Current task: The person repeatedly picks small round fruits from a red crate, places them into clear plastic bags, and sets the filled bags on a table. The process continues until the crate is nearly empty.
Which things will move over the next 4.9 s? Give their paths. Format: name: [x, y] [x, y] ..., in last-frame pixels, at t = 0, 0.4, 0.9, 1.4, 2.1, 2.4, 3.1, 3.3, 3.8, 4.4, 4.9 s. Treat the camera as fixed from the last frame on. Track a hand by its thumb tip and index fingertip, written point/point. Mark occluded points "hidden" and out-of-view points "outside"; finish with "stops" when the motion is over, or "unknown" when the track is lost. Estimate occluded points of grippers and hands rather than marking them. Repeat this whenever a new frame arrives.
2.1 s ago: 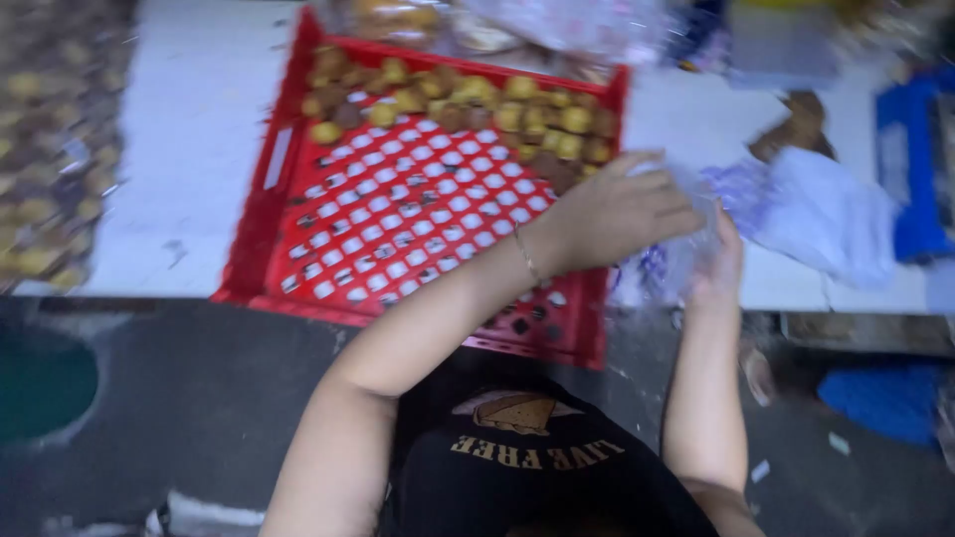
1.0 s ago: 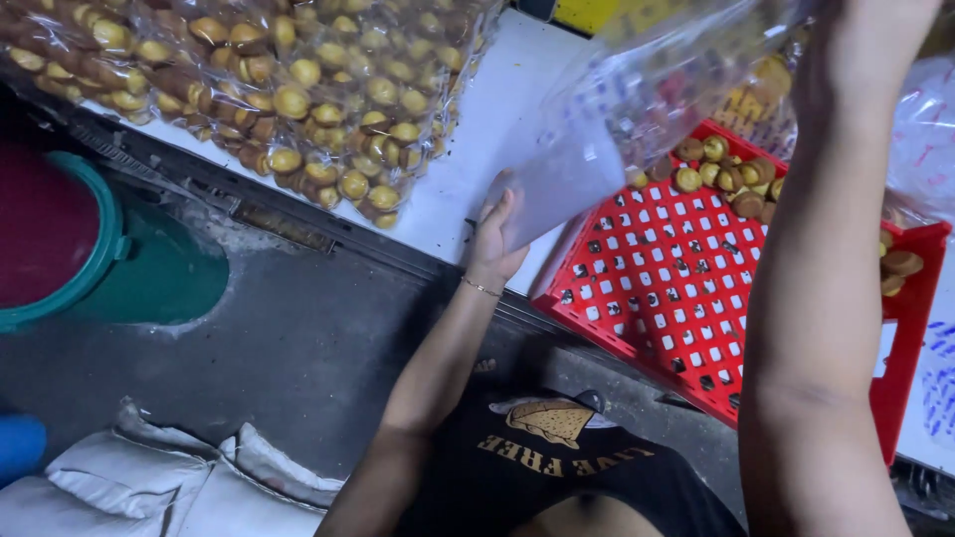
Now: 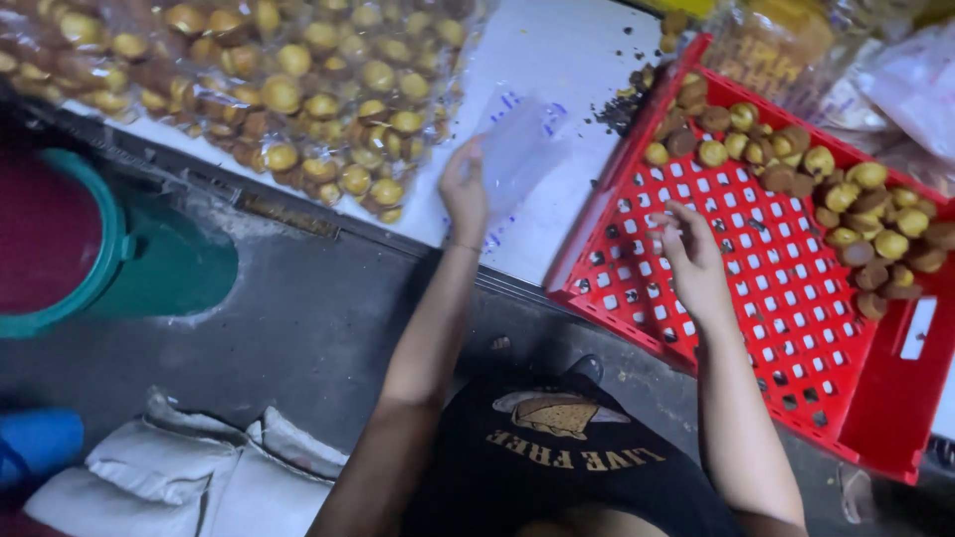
stack of clear plastic bags: [515, 161] [492, 167] stops
small clear plastic bag: hidden hidden [526, 177] [677, 302] [749, 329] [669, 249] [626, 232] [662, 238] [695, 258] [705, 232] [753, 251]
handful of round yellow-brown pieces: hidden hidden hidden hidden hidden hidden [694, 147] [700, 124] [738, 90] [702, 226] [749, 248]
left hand: [478, 156]/[477, 142] [467, 168]/[435, 151] [516, 171]/[516, 173] [682, 294]/[654, 288] [760, 280]/[761, 278] [648, 215]/[652, 223] [613, 205]/[637, 211] [635, 215]/[670, 213] [663, 242]/[681, 224] [730, 277]/[760, 241] [732, 257]/[765, 222]
right hand: [670, 231]/[670, 204] [727, 287]/[728, 262] [682, 297]/[688, 265] [705, 297]/[701, 294] [771, 277]/[766, 269] [733, 226]/[723, 225] [674, 151]/[707, 132] [679, 131]/[719, 108] [731, 102]/[747, 74] [692, 256]/[691, 225] [862, 199]/[889, 176]

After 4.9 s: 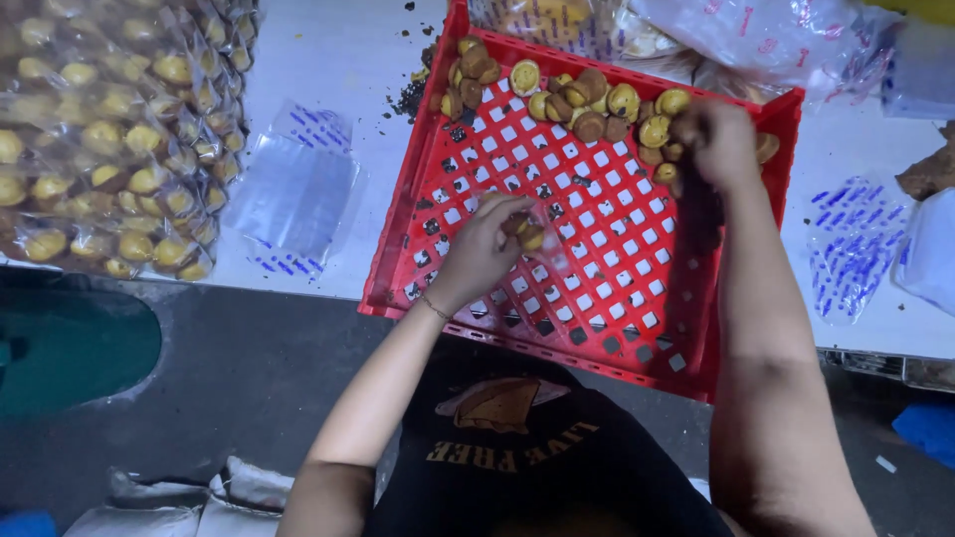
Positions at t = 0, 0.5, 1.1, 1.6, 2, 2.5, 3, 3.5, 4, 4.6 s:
small clear plastic bag: [531, 236] [539, 220] [482, 180] [378, 173] hidden hidden hidden hidden hidden hidden
small clear plastic bag: hidden hidden hidden hidden hidden hidden [295, 206] [457, 273] [490, 303] [481, 301]
handful of round yellow-brown pieces: [527, 234] [534, 221] [478, 176] [376, 175] hidden hidden hidden hidden hidden hidden
handful of round yellow-brown pieces: hidden hidden hidden hidden hidden hidden hidden hidden [653, 129] [678, 108]
left hand: [513, 247]/[534, 203] [513, 233]/[541, 186] [478, 199]/[511, 145] [359, 156]/[370, 158] outside [190, 85]/[217, 89] [316, 201]/[318, 208] [430, 265]/[438, 266] [438, 295]/[460, 285] [425, 292]/[447, 282]
right hand: [679, 137]/[694, 108] [581, 184]/[567, 181] [493, 200]/[491, 190] [426, 175]/[414, 158] [521, 245]/[526, 236] [492, 225]/[497, 213] [311, 208]/[294, 183] [501, 253]/[494, 257] [634, 146]/[658, 117] [659, 123]/[687, 97]

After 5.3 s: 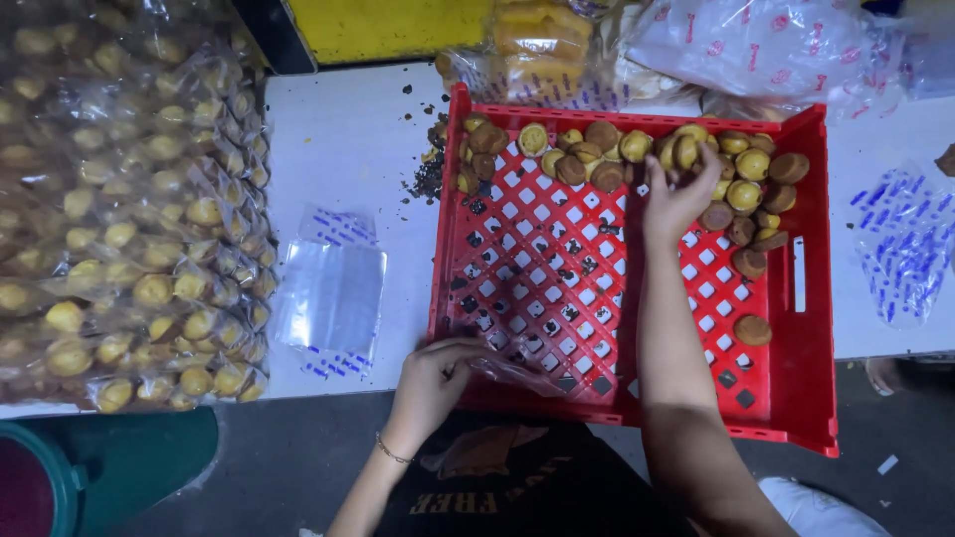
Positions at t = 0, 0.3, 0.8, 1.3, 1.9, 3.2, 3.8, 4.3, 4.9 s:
small clear plastic bag: [515, 368] [509, 371] [534, 345] [579, 362] [620, 345] [603, 330] [597, 351] [589, 341] [443, 336]
handful of round yellow-brown pieces: [682, 152] [675, 142] [626, 162] [720, 178] [668, 190] hidden [596, 351] [575, 336] [435, 335]
round yellow-brown piece: hidden hidden hidden hidden hidden [657, 266] [641, 277] [593, 344] hidden
left hand: [464, 362]/[494, 352] [458, 355]/[486, 351] [494, 333]/[517, 322] [531, 353]/[561, 328] [580, 341]/[595, 309] [628, 358]/[620, 315] [594, 376]/[602, 316] [565, 358]/[598, 304] [422, 315]/[451, 302]
right hand: [647, 155]/[698, 138] [643, 153]/[682, 132] [611, 181]/[639, 142] [673, 174]/[747, 163] [650, 207]/[700, 157] [600, 346]/[590, 312] [639, 297]/[651, 283] [748, 324]/[770, 328] [471, 336]/[492, 337]

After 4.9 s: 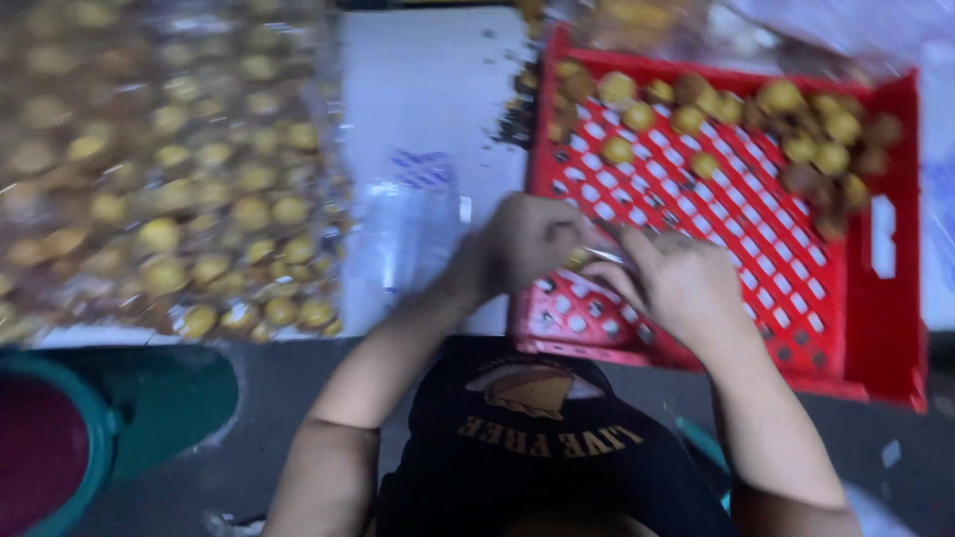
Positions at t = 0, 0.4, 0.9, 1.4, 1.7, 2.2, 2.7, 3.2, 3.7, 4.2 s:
small clear plastic bag: [585, 261] [396, 120] hidden hidden hidden hidden hidden hidden hidden hidden
small clear plastic bag: hidden hidden hidden [431, 270] [472, 237] [633, 267] [633, 333] [629, 356] [660, 322] [683, 294]
handful of round yellow-brown pieces: [576, 260] [396, 120] hidden hidden hidden hidden hidden hidden hidden hidden
handful of round yellow-brown pieces: hidden hidden hidden hidden hidden hidden [705, 150] [701, 123] [652, 115] [752, 111]
left hand: [569, 237]/[602, 225] [359, 94]/[376, 104] [250, 46]/[249, 48] [432, 269]/[429, 272] [451, 234]/[450, 222] [602, 278]/[599, 278] [586, 335]/[605, 319] [582, 358]/[604, 341] [609, 338]/[637, 319] [643, 291]/[653, 260]
right hand: [613, 262]/[631, 265] [659, 250]/[658, 229] [678, 280]/[683, 269] [429, 265]/[425, 248] [497, 201]/[486, 192] [664, 193]/[657, 205] [702, 155]/[706, 140] [684, 137]/[702, 109] [641, 134]/[654, 98] [716, 140]/[758, 84]

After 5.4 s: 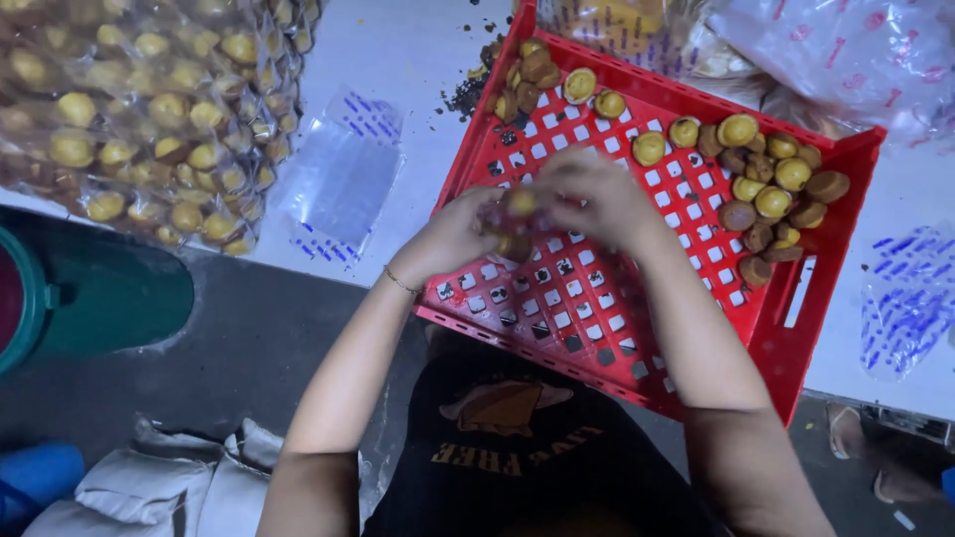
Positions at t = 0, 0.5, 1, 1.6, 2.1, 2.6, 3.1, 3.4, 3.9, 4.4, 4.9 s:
small clear plastic bag: [518, 239] [536, 202] [454, 180] [382, 134] [351, 105] [333, 133] outside hidden hidden hidden hidden
small clear plastic bag: hidden hidden hidden hidden hidden hidden hidden hidden [314, 188] [470, 240] [510, 269]
handful of round yellow-brown pieces: [512, 243] [510, 201] hidden hidden hidden [330, 136] outside hidden hidden hidden hidden
left hand: [495, 245]/[520, 198] [499, 211]/[538, 161] [454, 165]/[498, 113] [380, 94]/[405, 75] [350, 62]/[403, 15] [327, 101]/[341, 104] outside outside [349, 208]/[348, 209] [436, 248]/[448, 255] [448, 248]/[474, 240]
right hand: [541, 211]/[534, 196] [629, 155]/[648, 134] [466, 164]/[463, 139] [406, 97]/[407, 82] [353, 84]/[344, 58] [349, 109]/[338, 96] [544, 243]/[553, 227] [560, 240]/[570, 228] [306, 188]/[302, 174] [524, 202]/[519, 207] [778, 122]/[817, 148]

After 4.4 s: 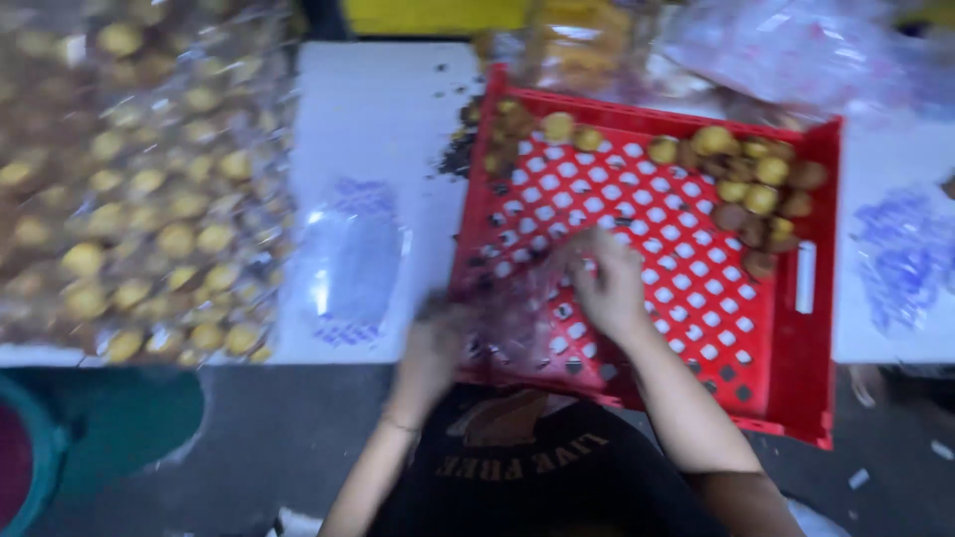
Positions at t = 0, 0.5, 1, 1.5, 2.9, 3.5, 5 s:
small clear plastic bag: [507, 310] [543, 323] [547, 312] [542, 314] [537, 321] [559, 317] [576, 352]
handful of round yellow-brown pieces: hidden hidden [670, 151] [682, 149] [564, 119] [677, 129] [571, 343]
left hand: [478, 326]/[488, 328] [480, 316]/[504, 304] [481, 314]/[506, 305] [478, 315]/[501, 305] [480, 313]/[494, 308] [528, 305]/[549, 294] [559, 361]/[581, 317]
right hand: [550, 263]/[546, 269] [748, 129]/[786, 143] [677, 167]/[683, 147] [680, 159]/[689, 141] [551, 137]/[565, 104] [659, 152]/[687, 109] [634, 280]/[644, 247]

